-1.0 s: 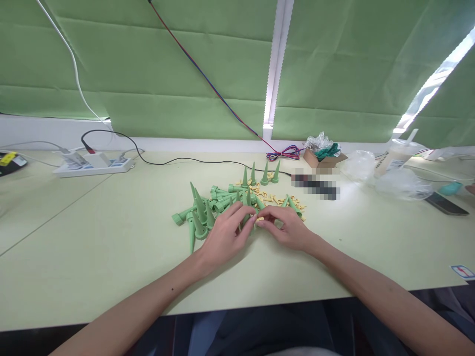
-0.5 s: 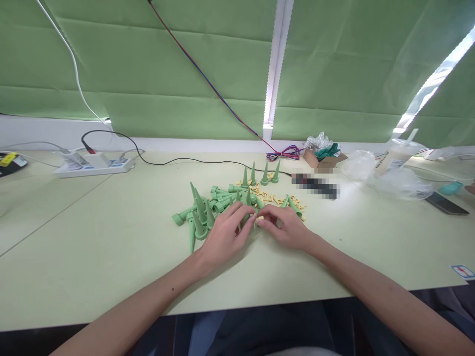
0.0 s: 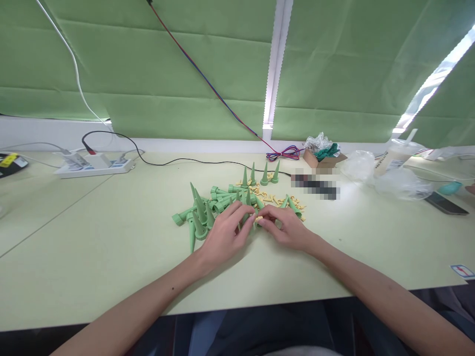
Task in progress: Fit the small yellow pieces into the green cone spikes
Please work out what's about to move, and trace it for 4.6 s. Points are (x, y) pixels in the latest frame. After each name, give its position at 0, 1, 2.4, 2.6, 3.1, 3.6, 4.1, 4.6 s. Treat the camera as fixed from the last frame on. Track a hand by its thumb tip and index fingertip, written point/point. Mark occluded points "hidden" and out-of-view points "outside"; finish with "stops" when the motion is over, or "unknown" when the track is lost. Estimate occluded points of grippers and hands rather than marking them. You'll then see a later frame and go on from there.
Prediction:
right hand: (259, 221)/(259, 223) (259, 223)/(258, 221) (260, 221)/(260, 227) (260, 220)/(265, 230) (259, 225)/(256, 223) (260, 220)/(265, 231) (259, 224)/(257, 222) (260, 222)/(264, 228)

